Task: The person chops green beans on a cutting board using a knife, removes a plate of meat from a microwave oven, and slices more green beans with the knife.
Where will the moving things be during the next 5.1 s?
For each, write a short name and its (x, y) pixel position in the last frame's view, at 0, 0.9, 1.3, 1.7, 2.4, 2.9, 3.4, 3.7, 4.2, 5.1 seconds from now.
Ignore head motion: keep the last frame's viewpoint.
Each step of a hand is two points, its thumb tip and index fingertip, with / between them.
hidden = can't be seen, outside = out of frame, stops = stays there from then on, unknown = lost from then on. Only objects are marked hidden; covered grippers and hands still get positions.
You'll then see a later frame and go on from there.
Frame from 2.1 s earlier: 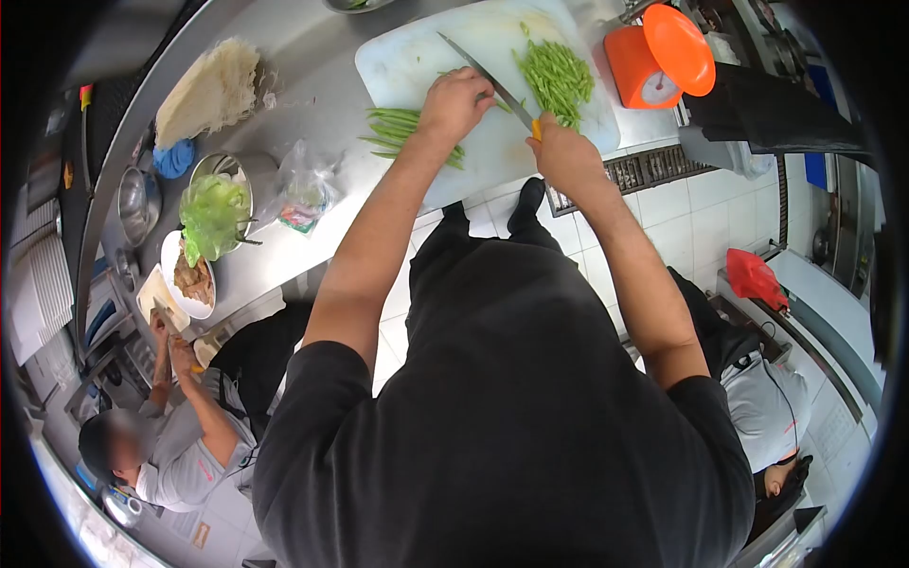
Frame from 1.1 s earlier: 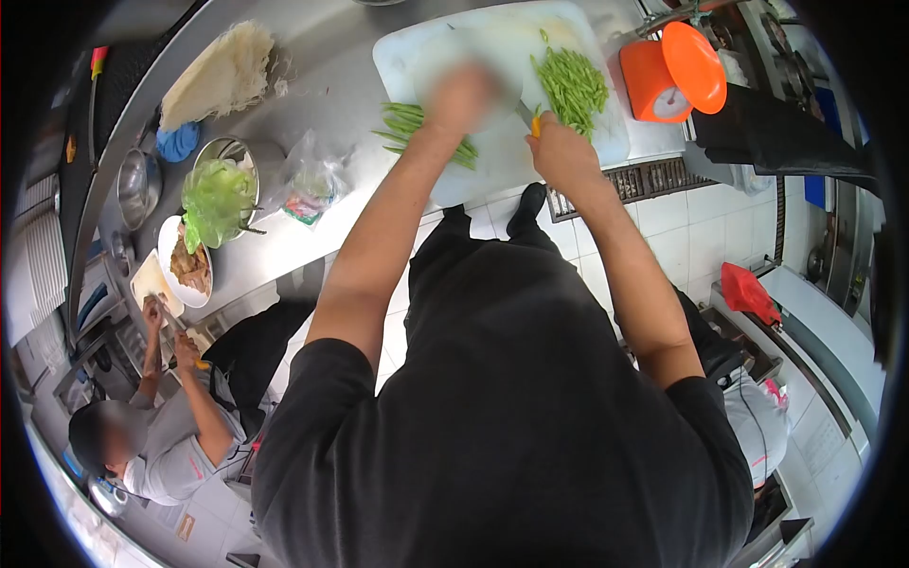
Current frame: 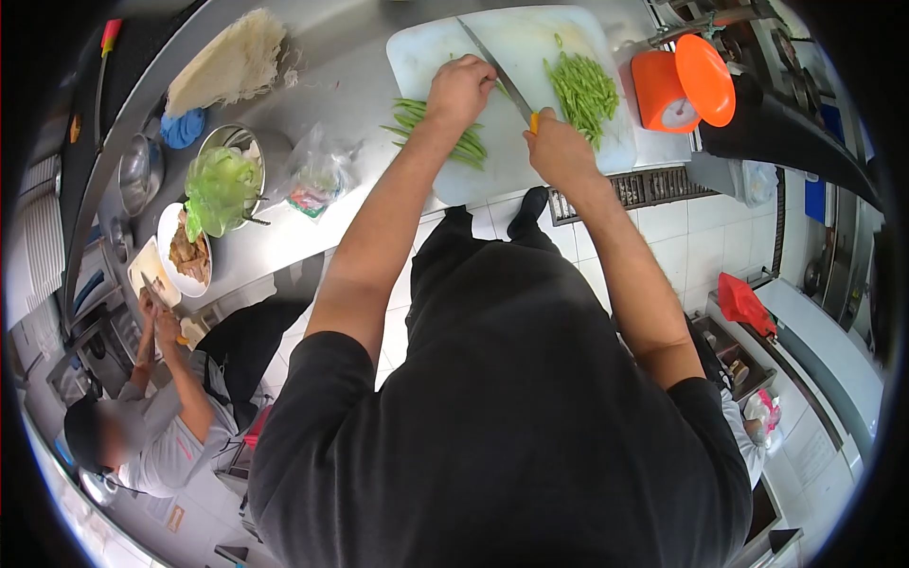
yellow-handled knife: (511, 88) (506, 84) (503, 84) (502, 84) (498, 88) (549, 92) (557, 97) (558, 98) (558, 100) (543, 111)
green bean: hidden hidden hidden hidden hidden hidden hidden hidden (499, 110) (487, 90)
left hand: (491, 84)/(491, 76) (480, 78)/(484, 69) (483, 80)/(485, 76) (484, 81)/(486, 76) (477, 80)/(480, 78) (399, 87)/(392, 78) (360, 111)/(373, 97) (450, 116)/(454, 113) (509, 117)/(518, 111) (497, 103)/(498, 81)
right hand: (528, 134)/(545, 127) (524, 130)/(541, 124) (514, 123)/(533, 116) (512, 118)/(530, 112) (506, 123)/(525, 117) (551, 134)/(567, 141) (564, 142)/(584, 141) (566, 145)/(585, 144) (565, 147)/(583, 144) (558, 154)/(574, 149)

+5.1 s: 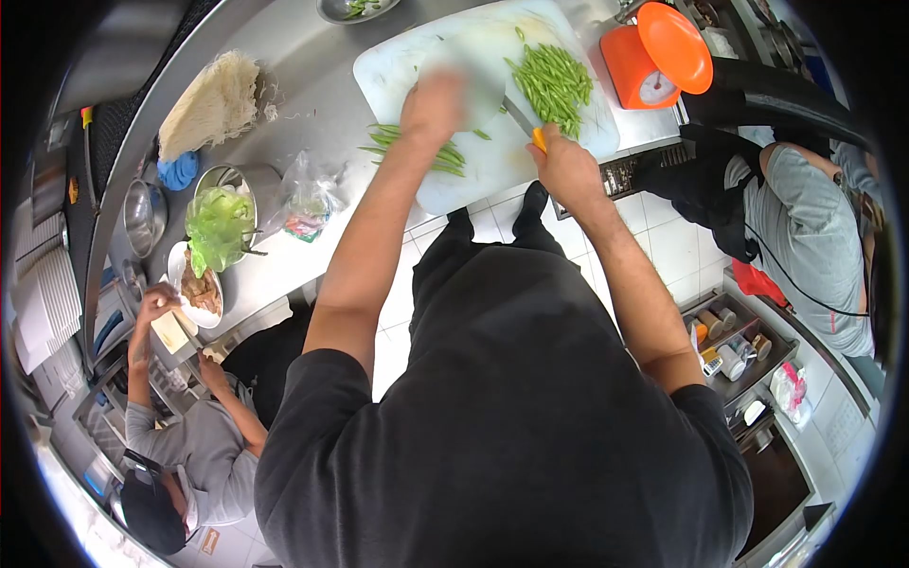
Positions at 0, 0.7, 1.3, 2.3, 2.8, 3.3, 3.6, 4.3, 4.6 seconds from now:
yellow-handled knife: (511, 108) (500, 103) (494, 98) (491, 87) (493, 101) (484, 95) stops
green bean: (453, 97) (465, 92) (468, 90) (474, 95) (472, 92) (469, 92) stops
left hand: (465, 108)/(462, 86) (475, 99)/(478, 94) (472, 93)/(474, 90) (474, 102)/(477, 90) (466, 92)/(469, 87) (463, 92)/(467, 90) stops
right hand: (532, 149)/(549, 141) (520, 145)/(538, 137) (510, 136)/(526, 128) (503, 118)/(520, 112) (507, 140)/(526, 132) (498, 129)/(515, 121) (493, 126)/(512, 119) stops

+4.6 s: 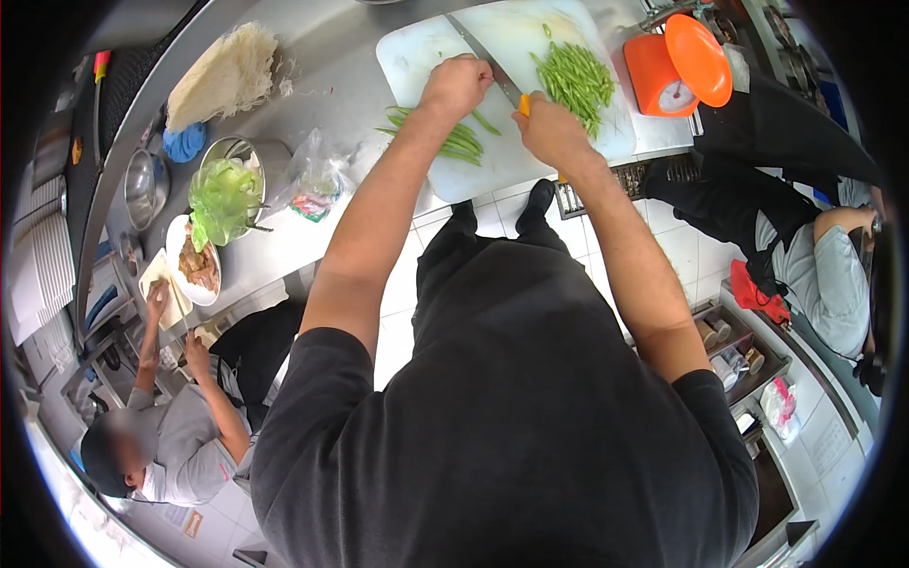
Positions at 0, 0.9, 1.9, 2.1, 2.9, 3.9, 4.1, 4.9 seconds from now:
yellow-handled knife: (507, 84) (545, 93) (505, 106) (508, 109) (498, 106) (492, 96) (498, 102) (486, 94)
green bean: (467, 106) (467, 106) (478, 97) (479, 97) (474, 97) (467, 91) (469, 92) (459, 87)
left hand: (482, 80)/(486, 77) (287, 132)/(286, 115) (488, 107)/(489, 102) (487, 108)/(488, 102) (481, 104)/(479, 99) (475, 98)/(473, 92) (468, 92)/(469, 88) (457, 83)/(454, 73)
right hand: (517, 116)/(535, 110) (557, 138)/(577, 135) (525, 149)/(543, 142) (530, 153)/(548, 147) (515, 144)/(533, 139) (509, 135)/(527, 129) (516, 145)/(534, 137) (498, 126)/(517, 118)

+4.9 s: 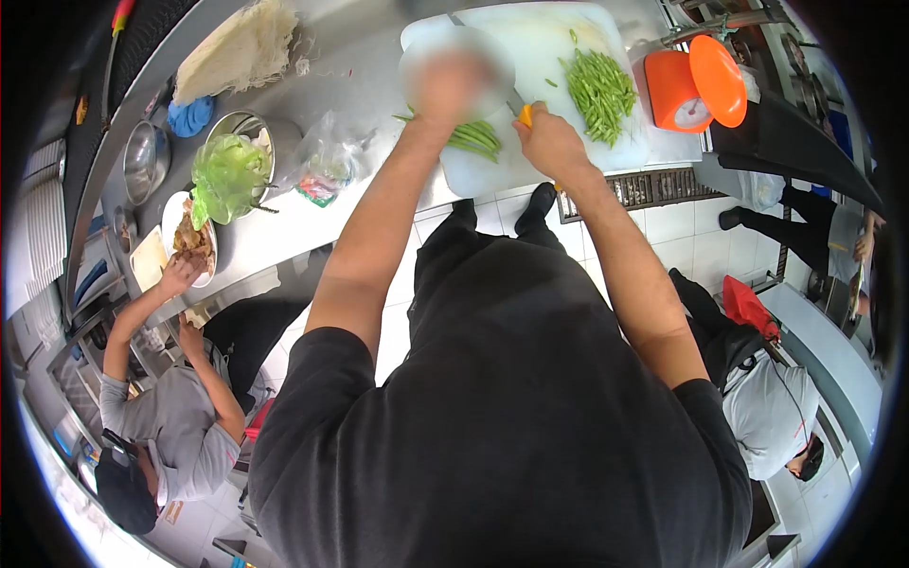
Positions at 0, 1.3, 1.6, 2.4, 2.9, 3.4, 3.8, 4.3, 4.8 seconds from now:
yellow-handled knife: (510, 92) (510, 87) (506, 92) (502, 83) (498, 87) (571, 86) (546, 96) (555, 113) (549, 119)
green bean: hidden hidden hidden hidden hidden hidden hidden (496, 113) (518, 100)
left hand: (482, 78)/(480, 68) (487, 87)/(488, 81) (482, 81)/(485, 76) (475, 79)/(475, 72) (475, 78)/(475, 76) (265, 124)/(257, 123) (424, 96)/(434, 87) (495, 111)/(498, 110) (518, 105)/(522, 101)
right hand: (519, 126)/(538, 120) (527, 129)/(545, 123) (524, 137)/(541, 130) (518, 123)/(537, 119) (507, 122)/(525, 119) (581, 131)/(598, 131) (558, 139)/(576, 138) (567, 156)/(582, 151) (570, 168)/(587, 165)

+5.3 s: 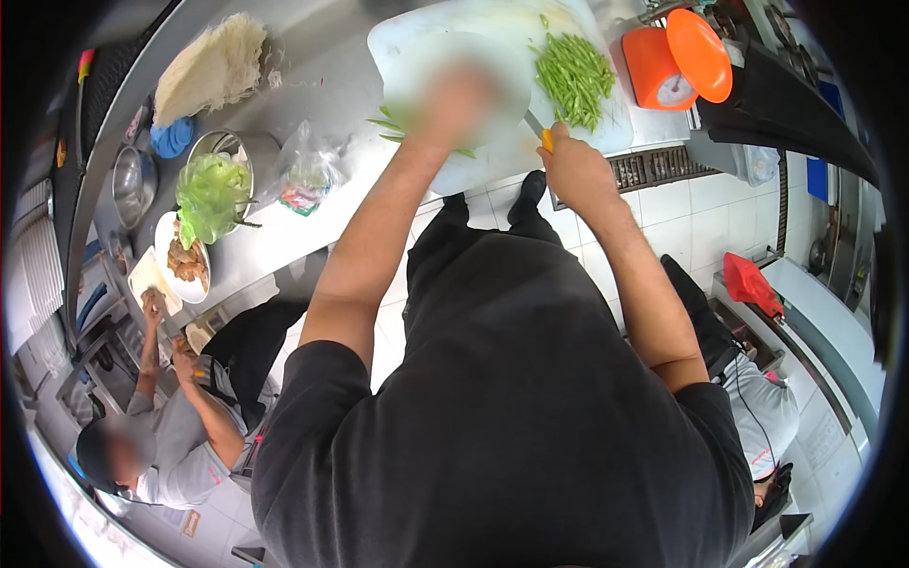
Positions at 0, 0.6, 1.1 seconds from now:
yellow-handled knife: (517, 104) (507, 97) (493, 91)
left hand: (486, 94)/(492, 94) (486, 95)/(485, 87) (475, 87)/(477, 82)
right hand: (543, 152)/(560, 145) (526, 138)/(544, 131) (514, 130)/(531, 125)

